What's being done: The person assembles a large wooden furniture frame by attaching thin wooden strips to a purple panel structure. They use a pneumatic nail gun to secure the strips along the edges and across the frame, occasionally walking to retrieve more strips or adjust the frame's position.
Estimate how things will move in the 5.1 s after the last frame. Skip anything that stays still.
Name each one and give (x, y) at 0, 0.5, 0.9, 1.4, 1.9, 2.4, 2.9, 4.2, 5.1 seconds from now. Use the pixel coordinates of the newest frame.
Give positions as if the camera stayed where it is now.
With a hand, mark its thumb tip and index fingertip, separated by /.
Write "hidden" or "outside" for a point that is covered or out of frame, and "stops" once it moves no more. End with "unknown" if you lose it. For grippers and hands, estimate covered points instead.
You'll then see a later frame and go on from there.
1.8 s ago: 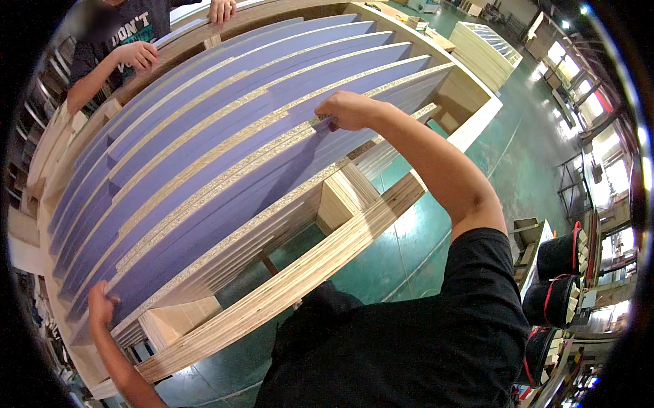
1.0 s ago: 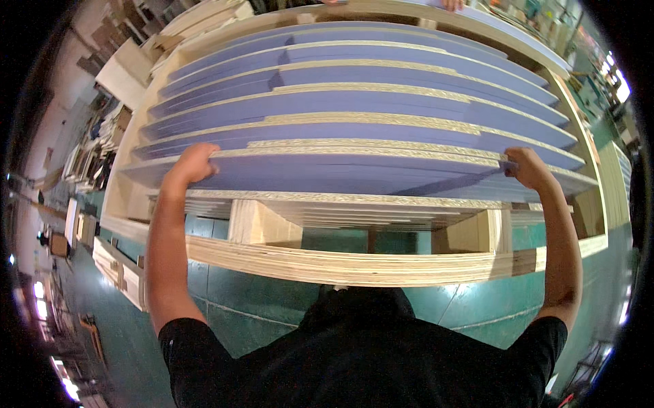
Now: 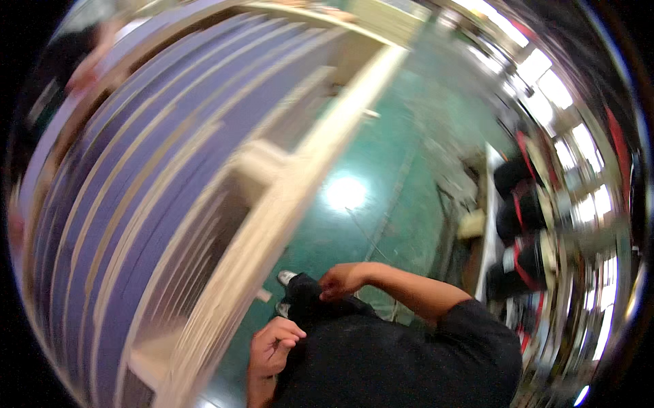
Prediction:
yellow pneumatic nail gun: hidden (482, 322) (476, 319) (467, 328) (424, 285) (351, 242) (118, 333) (133, 333) (246, 163)
left hand: (292, 339)/(293, 347) (301, 332)/(301, 334) (324, 339)/(323, 337) (330, 333)/(327, 333) (289, 348)/(288, 344) outside (146, 371)/(135, 359) (143, 373)/(135, 366) (210, 262)/(197, 248)
right hand: (329, 301)/(337, 298) (452, 317)/(456, 318) (466, 323)/(476, 328) (465, 321)/(464, 321) (428, 297)/(423, 288) (362, 281)/(331, 246) (148, 351)/(119, 314) (153, 341)/(130, 316) (279, 156)/(234, 152)

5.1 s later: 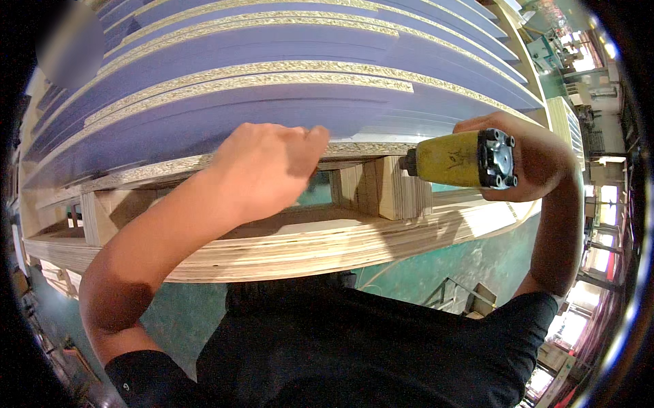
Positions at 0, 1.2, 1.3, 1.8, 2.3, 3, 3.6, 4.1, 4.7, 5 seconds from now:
yellow pneumatic nail gun: (462, 160) (476, 160) (480, 155) (480, 160) (470, 152) (512, 287) (352, 322) (276, 333) (139, 340) (96, 325)
left hand: (301, 173)/(304, 146) (306, 169)/(303, 148) (306, 170)/(302, 149) (307, 171)/(305, 148) (307, 157)/(305, 147) (319, 163)/(310, 147) (322, 151)/(321, 124) (124, 351)/(130, 340) (124, 334)/(129, 339) (86, 318)/(86, 320)
right hand: (483, 192)/(463, 134) (491, 191)/(476, 154) (496, 184)/(480, 137) (497, 190)/(473, 148) (492, 189)/(469, 129) (519, 302)/(502, 268) (348, 320)/(348, 315) (268, 334)/(270, 337) (144, 341)/(142, 327) (100, 324)/(98, 310)

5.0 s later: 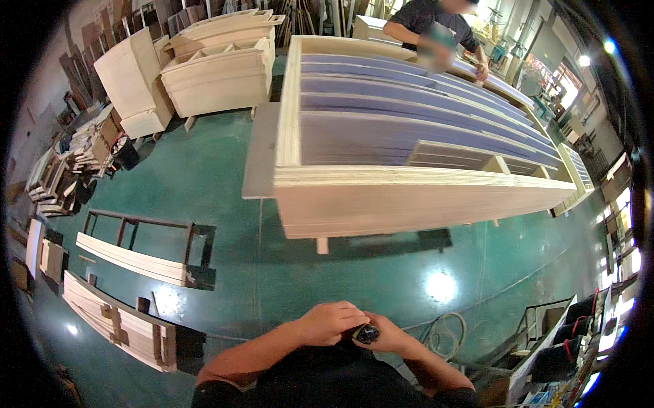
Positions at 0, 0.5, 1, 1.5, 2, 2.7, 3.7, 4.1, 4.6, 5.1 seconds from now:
yellow pneumatic nail gun: (365, 334) (346, 335) (273, 352) (253, 324) (218, 264) (306, 115) (306, 110) (306, 111) (317, 92) (302, 81)
left hand: (344, 330)/(365, 321) (261, 223)/(267, 218) (293, 108)/(295, 106) (292, 97)/(296, 97) (278, 119)/(308, 105) (271, 127)/(305, 121) (273, 125)/(303, 121) (272, 125)/(304, 121) (276, 104)/(303, 81) (275, 106)/(302, 98)
right hand: (355, 340)/(352, 320) (340, 331)/(340, 332) (258, 343)/(261, 346) (140, 297)/(138, 299) (197, 259)/(223, 263) (287, 118)/(315, 115) (285, 118)/(299, 112) (284, 118)/(299, 115) (292, 101)/(308, 102) (285, 90)/(297, 85)

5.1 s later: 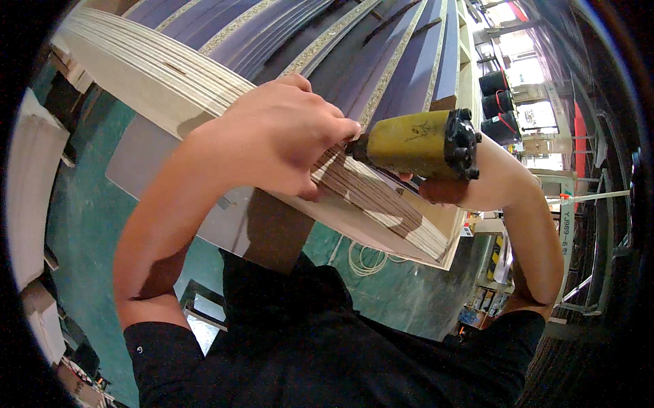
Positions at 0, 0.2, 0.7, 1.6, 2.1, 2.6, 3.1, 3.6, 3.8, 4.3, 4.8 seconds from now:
yellow pneumatic nail gun: (417, 146) (417, 147) (416, 154) (353, 76) (349, 70) (366, 82) (407, 118) (350, 54) (300, 32) (294, 32) (395, 198)
left hand: (301, 187)/(349, 135) (303, 187)/(346, 134) (303, 188)/(342, 135) (255, 150)/(288, 88) (260, 152)/(289, 88) (261, 153)/(293, 84) (260, 153)/(282, 77) (211, 128)/(238, 45) (210, 127)/(238, 55) (198, 136)/(239, 54) (258, 73)/(231, 69)
right hand: (420, 197)/(397, 151) (421, 193)/(397, 157) (426, 199)/(403, 165) (352, 132)/(339, 109) (351, 135)/(346, 114) (363, 142)/(348, 114) (404, 173)/(393, 145) (362, 123)/(340, 73) (303, 96)/(293, 59) (294, 88)/(281, 56) (399, 239)/(402, 176)

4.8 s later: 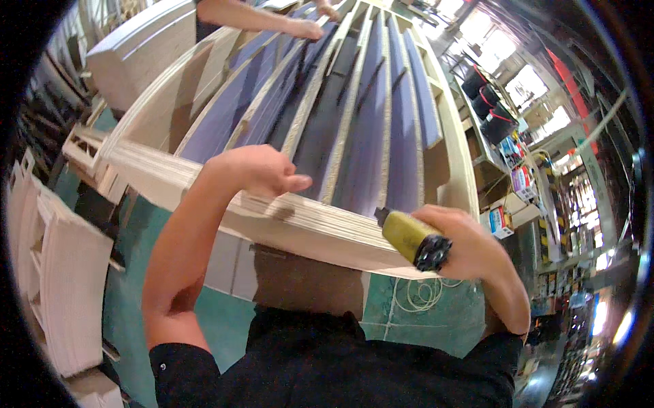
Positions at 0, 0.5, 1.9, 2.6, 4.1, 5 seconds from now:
yellow pneumatic nail gun: (413, 240) (420, 259) (421, 256) (420, 256) (311, 164) (323, 178)
left hand: (304, 187)/(280, 185) (260, 175)/(268, 163) (291, 239)/(288, 225) (273, 243)/(276, 241) (262, 220)/(280, 171) (263, 222)/(282, 171)
right hand: (424, 262)/(413, 226) (424, 275)/(433, 245) (432, 268)/(433, 241) (433, 262)/(433, 240) (324, 197)/(302, 177) (335, 212)/(318, 189)

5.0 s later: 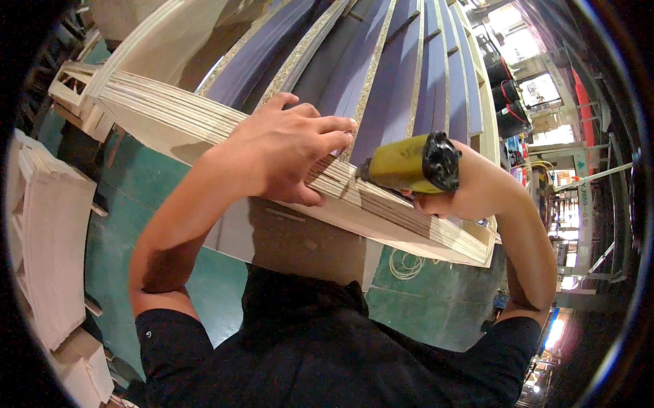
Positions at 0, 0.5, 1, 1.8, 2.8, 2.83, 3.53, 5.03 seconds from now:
yellow pneumatic nail gun: (411, 165) (423, 203) (400, 193) (431, 197) (311, 98) (311, 99) (312, 99) (364, 219)
left hand: (310, 193)/(346, 137) (303, 196)/(334, 157) (284, 186)/(317, 154) (318, 195)/(345, 147) (247, 168)/(268, 110) (246, 168)/(269, 109) (246, 168)/(273, 106) (330, 185)/(329, 166)
right hand: (420, 208)/(400, 175) (426, 243)/(422, 219) (417, 230)/(411, 215) (440, 239)/(439, 216) (319, 152)/(310, 122) (318, 151)/(310, 122) (320, 156)/(311, 128) (382, 247)/(393, 214)

